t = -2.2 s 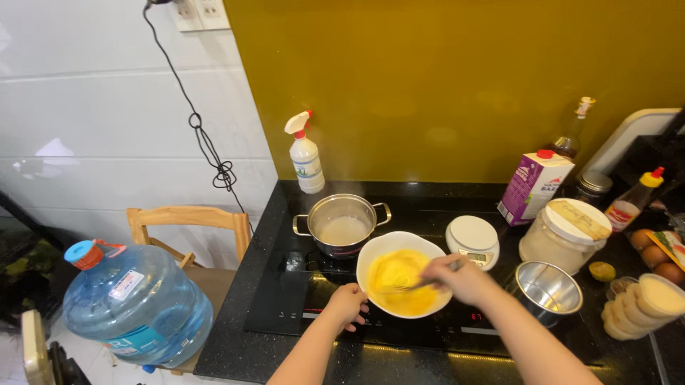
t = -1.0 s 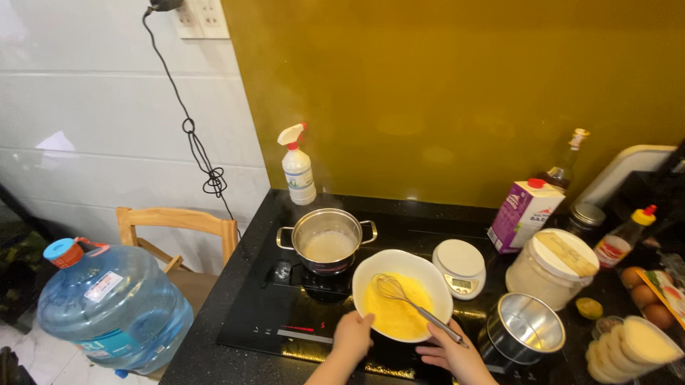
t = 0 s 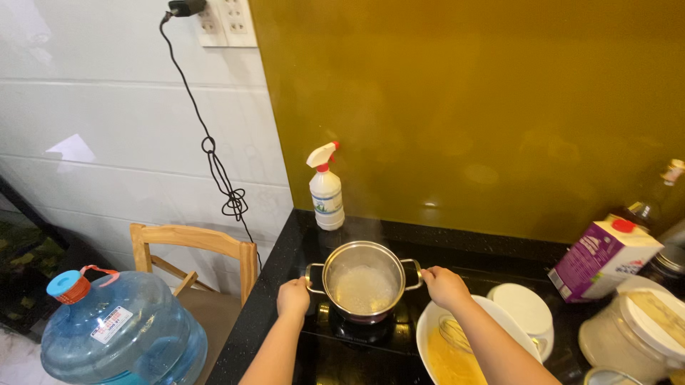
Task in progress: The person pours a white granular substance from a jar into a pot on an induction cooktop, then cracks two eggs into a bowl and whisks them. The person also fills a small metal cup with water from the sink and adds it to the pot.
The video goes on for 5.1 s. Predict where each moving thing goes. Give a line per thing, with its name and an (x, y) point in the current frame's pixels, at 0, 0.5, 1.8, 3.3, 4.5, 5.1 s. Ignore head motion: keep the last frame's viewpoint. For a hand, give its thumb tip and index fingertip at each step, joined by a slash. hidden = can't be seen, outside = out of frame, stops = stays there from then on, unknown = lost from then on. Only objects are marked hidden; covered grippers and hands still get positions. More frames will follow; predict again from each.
left hand: (303, 276)/(307, 283) (305, 291)/(313, 292) (303, 274)/(307, 280) (309, 280)/(316, 287) outside (300, 361)/(303, 356)
right hand: (422, 268)/(426, 273) (414, 254)/(417, 255) (418, 267)/(423, 275) (426, 266)/(428, 267) (450, 319)/(436, 313) (441, 304)/(429, 297)

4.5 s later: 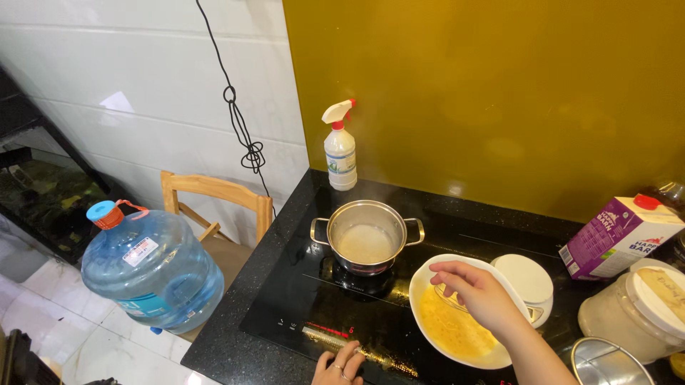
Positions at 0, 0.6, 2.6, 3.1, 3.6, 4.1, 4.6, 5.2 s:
metal whisk: (462, 304) (462, 304) hidden (509, 341) (504, 324) (490, 336) (501, 336) (488, 322)
left hand: (359, 375)/(359, 356) (300, 298)/(303, 294) (403, 294)/(395, 303) (416, 292)/(409, 297) stops
right hand: (443, 276)/(431, 270) (437, 262)/(426, 256) unknown

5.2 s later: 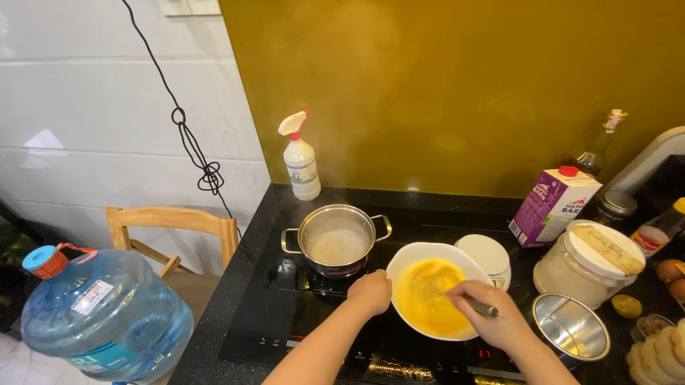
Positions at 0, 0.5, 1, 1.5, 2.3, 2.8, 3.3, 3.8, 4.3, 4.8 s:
metal whisk: (458, 296) (466, 300) (453, 307) (469, 300) (469, 290) (468, 299) (470, 307) (450, 298) (468, 296) (481, 308)
left hand: (387, 280)/(383, 282) (387, 279)/(384, 284) (387, 284)/(386, 286) (389, 286)/(388, 289) (390, 292)/(392, 296) (390, 292)/(392, 297) (391, 295)/(393, 302) (393, 296)/(395, 303) (394, 298)/(395, 306) (341, 267)/(342, 278)
right hand: (468, 296)/(464, 293) (470, 303)/(466, 300) (465, 304)/(462, 301) (469, 309)/(464, 306) (474, 301)/(474, 302) (468, 301)/(468, 306) (463, 304)/(469, 305) (446, 297)/(454, 297) (464, 293)/(460, 297) (534, 322)/(534, 316)

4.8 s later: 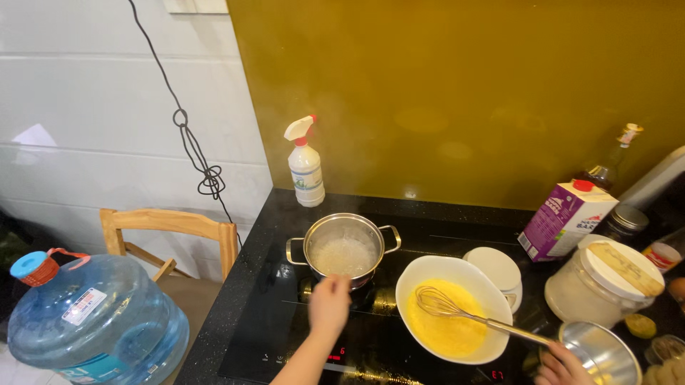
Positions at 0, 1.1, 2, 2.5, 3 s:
metal whisk: (484, 321) (425, 301) (425, 301) (425, 301) hidden
steel two-handled pot: (344, 249) (341, 250) (340, 249) (343, 254) (370, 316)
left hand: (346, 277)/(346, 289) (282, 249)/(287, 258) (284, 248)/(288, 261) (284, 250)/(285, 260) (274, 313)/(276, 331)
right hand: (540, 338)/(539, 331) (390, 234)/(394, 237) (392, 235)/(393, 236) (396, 236)/(398, 236) (306, 255)/(296, 249)

